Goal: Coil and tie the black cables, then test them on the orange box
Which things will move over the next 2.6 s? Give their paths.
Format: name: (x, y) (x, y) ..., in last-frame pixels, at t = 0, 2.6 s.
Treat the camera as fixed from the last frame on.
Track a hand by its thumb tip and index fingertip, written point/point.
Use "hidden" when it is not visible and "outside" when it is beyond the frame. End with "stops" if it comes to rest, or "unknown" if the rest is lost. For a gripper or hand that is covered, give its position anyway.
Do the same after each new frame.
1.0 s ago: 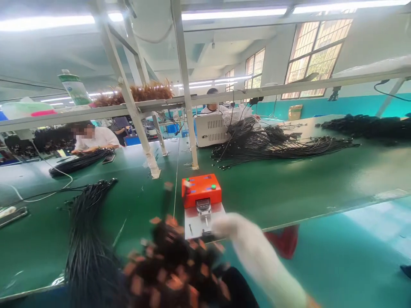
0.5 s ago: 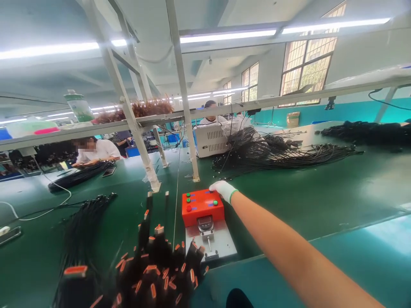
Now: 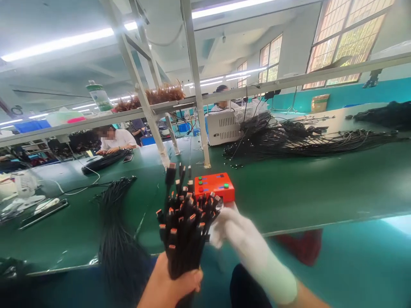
bundle of black cables with orange-tipped connectors: (185, 235) (167, 239)
right hand: (219, 213)/(212, 215) (235, 269)/(232, 242)

